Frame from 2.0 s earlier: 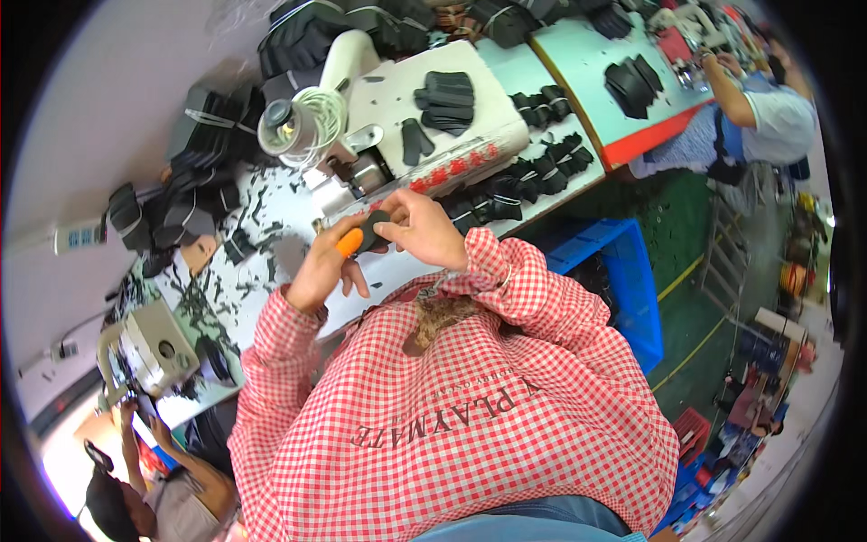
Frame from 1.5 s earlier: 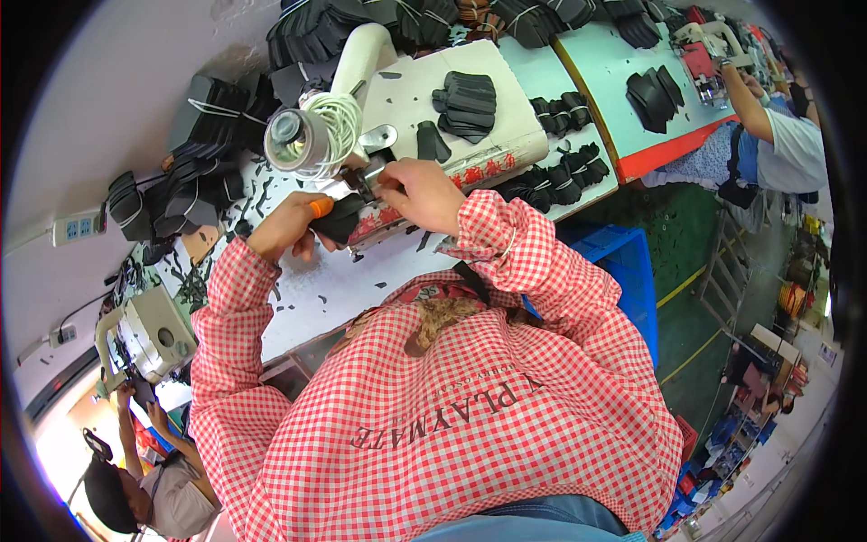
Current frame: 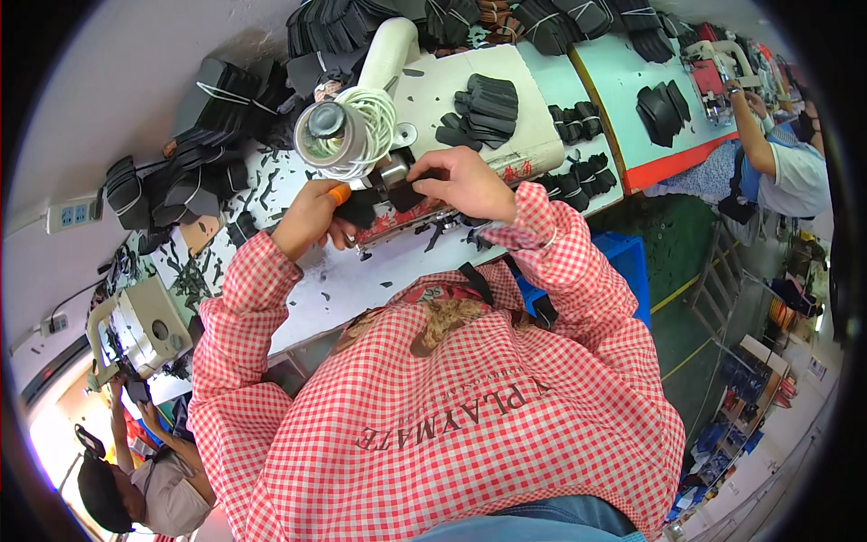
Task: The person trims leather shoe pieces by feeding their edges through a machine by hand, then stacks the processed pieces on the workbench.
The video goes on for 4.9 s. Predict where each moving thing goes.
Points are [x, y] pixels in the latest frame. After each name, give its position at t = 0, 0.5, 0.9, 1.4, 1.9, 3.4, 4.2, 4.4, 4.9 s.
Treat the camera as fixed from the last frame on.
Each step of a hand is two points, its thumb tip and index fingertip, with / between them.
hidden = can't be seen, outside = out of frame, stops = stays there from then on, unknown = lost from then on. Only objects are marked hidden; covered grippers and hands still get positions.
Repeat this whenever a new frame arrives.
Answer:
small bunch of black leather pieces: [358, 210] [381, 207] [362, 206] [362, 205] [413, 191] [391, 189] [382, 222] [369, 224] [354, 210]
left hand: [346, 193]/[359, 197] [354, 195]/[367, 203] [342, 192]/[355, 196] [337, 196]/[351, 200] [351, 195]/[361, 194] [392, 215]/[389, 188] [360, 207]/[388, 205] [345, 203]/[369, 214] [336, 194]/[351, 203]
right hand: [415, 191]/[410, 179] [406, 186]/[401, 174] [410, 185]/[405, 171] [418, 186]/[412, 172] [416, 186]/[411, 173] [374, 215]/[395, 173] [395, 215]/[396, 214] [385, 213]/[391, 218] [410, 194]/[410, 184]

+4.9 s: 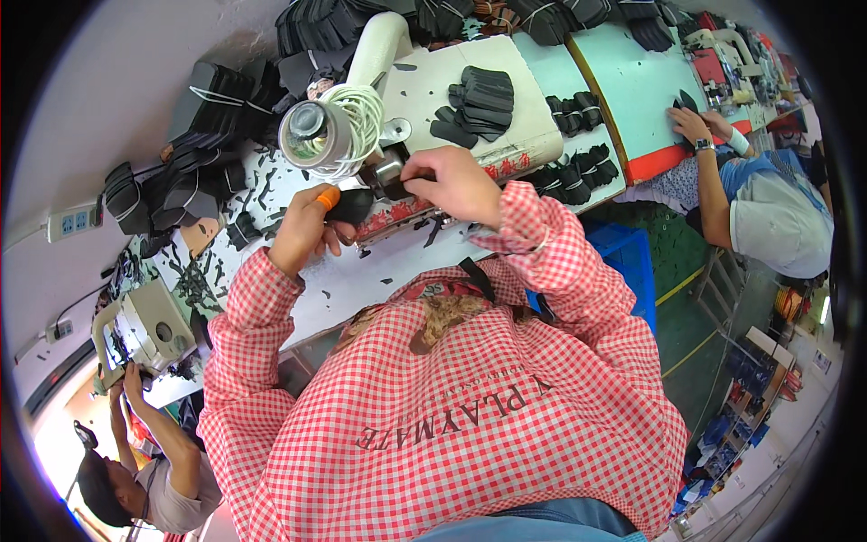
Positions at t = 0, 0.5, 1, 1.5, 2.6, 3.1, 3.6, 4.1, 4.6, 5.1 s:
small bunch of black leather pieces: [351, 207] [358, 215] [356, 208] [377, 206] [358, 208] [353, 203] [353, 200] [409, 190] [419, 169] hidden
left hand: [332, 193]/[348, 201] [337, 201]/[354, 203] [336, 200]/[352, 206] [353, 192]/[369, 199] [341, 199]/[355, 205] [338, 194]/[351, 202] [337, 192]/[351, 195] [339, 195]/[348, 191] [365, 204]/[371, 201] [453, 199]/[448, 167]
right hand: [406, 190]/[406, 180] [425, 187]/[422, 175] [425, 198]/[421, 189] [401, 197]/[395, 187] [411, 188]/[410, 175] [419, 191]/[414, 178] [418, 191]/[413, 179] [414, 192]/[410, 180] [429, 168]/[426, 150] [475, 130]/[498, 59]

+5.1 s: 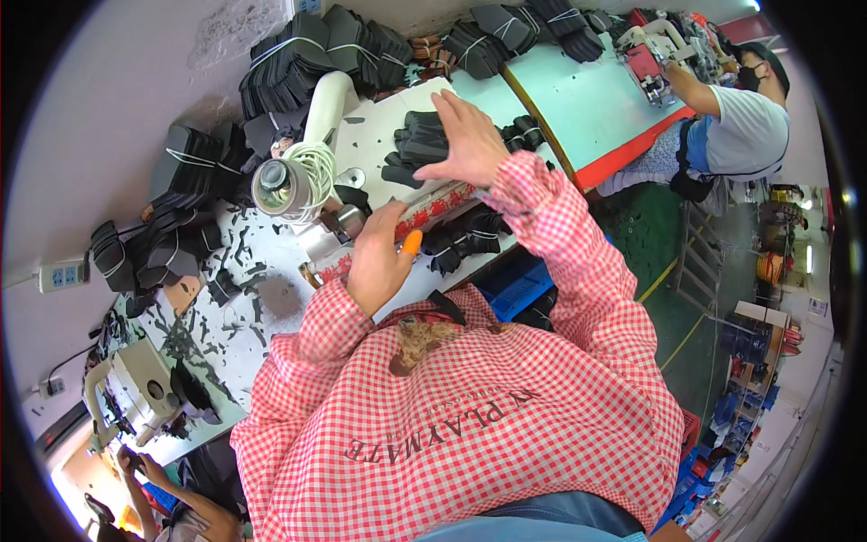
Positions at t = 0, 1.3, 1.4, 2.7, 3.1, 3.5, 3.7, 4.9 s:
stack of black leather pieces: [423, 140] [485, 272] [489, 287] [480, 277] [482, 277] [468, 263] [442, 273] [415, 244]
left hand: [410, 234]/[401, 205] [487, 252]/[470, 220] [487, 269]/[472, 240] [490, 305]/[494, 221] [488, 304]/[495, 228] [493, 291]/[455, 225] [464, 276]/[433, 242] [269, 309]/[264, 306]
right hand: [422, 169]/[435, 99] [483, 273]/[454, 253] [486, 287]/[455, 269] [458, 265]/[440, 249] [466, 272]/[444, 254] [456, 283]/[435, 253] [430, 312]/[426, 245] [406, 272]/[383, 242]

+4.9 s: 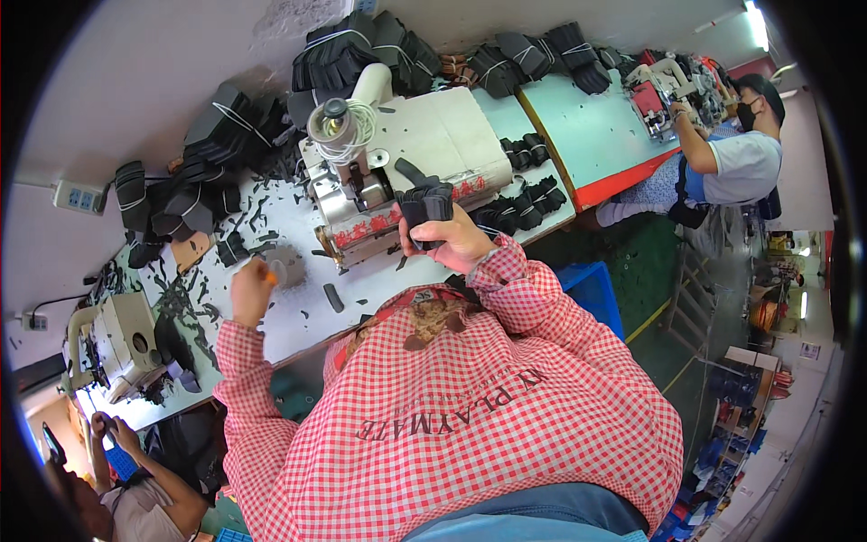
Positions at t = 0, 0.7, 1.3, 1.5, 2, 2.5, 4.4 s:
stack of black leather pieces: [427, 211] [497, 252] [509, 273] [536, 264] [497, 229] [514, 152] [524, 156]
white rubber band: hidden [504, 298] [509, 291] [508, 285] [502, 240] [515, 153] [526, 156]
left hand: [273, 275]/[269, 272] [498, 311]/[516, 273] [493, 312]/[490, 312] [468, 289]/[466, 294] [489, 274]/[491, 249] [327, 312]/[314, 311] [336, 347]/[338, 338]
right hand: [417, 233]/[398, 209] [472, 274]/[474, 265] [493, 293]/[485, 286] [518, 292]/[506, 279] [492, 249]/[482, 238] [502, 163]/[522, 147] [448, 309]/[447, 298]

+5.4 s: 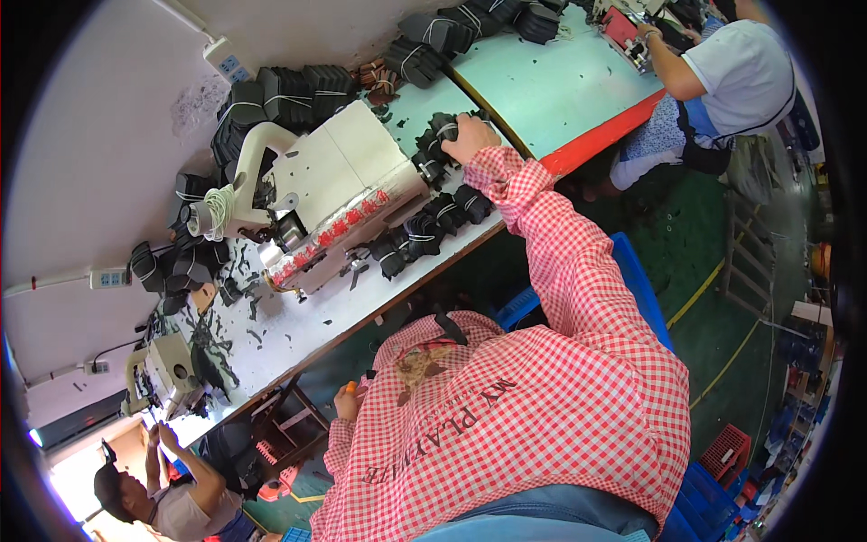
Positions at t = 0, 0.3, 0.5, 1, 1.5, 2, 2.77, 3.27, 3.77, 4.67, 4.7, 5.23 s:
bundle of black leather strips: hidden hidden hidden hidden hidden hidden [249, 290] [252, 323] [277, 320] [267, 291] stops
left hand: [349, 384]/[353, 379] [346, 382]/[348, 378] [321, 365]/[324, 359] [251, 274]/[242, 272] [240, 247]/[229, 242] [247, 260]/[244, 260] [245, 302]/[242, 302] [246, 311]/[247, 308] [255, 262]/[253, 258] [255, 273]/[250, 267] [256, 276]/[250, 269] [287, 308]/[277, 296]
right hand: [445, 146]/[463, 129] [436, 154]/[455, 127] [443, 148]/[468, 124] [449, 200]/[456, 187] [385, 245]/[395, 231] [430, 125]/[430, 102] [386, 180]/[399, 171] [258, 316]/[266, 324] [285, 335]/[298, 299] [295, 306]/[281, 280] [297, 308]/[286, 284] [295, 303]/[293, 287]

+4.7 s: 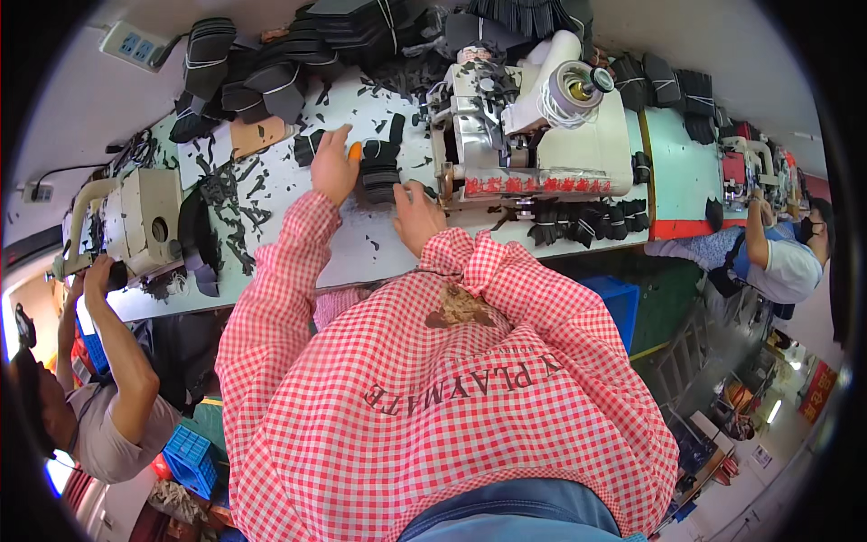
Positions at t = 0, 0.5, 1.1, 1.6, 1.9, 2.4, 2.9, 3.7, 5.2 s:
few black leather strips: hidden hidden [377, 205] [350, 212] [382, 215] [344, 207] [332, 214] [431, 182] [619, 251]
left hand: [360, 154]/[353, 140] [374, 210]/[368, 190] [365, 209]/[362, 206] [351, 222]/[351, 213] [374, 226]/[374, 210] [343, 191]/[351, 186] [331, 186]/[336, 184] [440, 182]/[441, 172] [632, 230]/[622, 238]
right hand: [394, 218]/[397, 183] [390, 210]/[396, 189] [370, 226]/[374, 200] [392, 213]/[393, 205] [385, 226]/[386, 208] [373, 210]/[372, 203] [365, 184]/[370, 177] [432, 194]/[441, 179] [641, 265]/[641, 267]

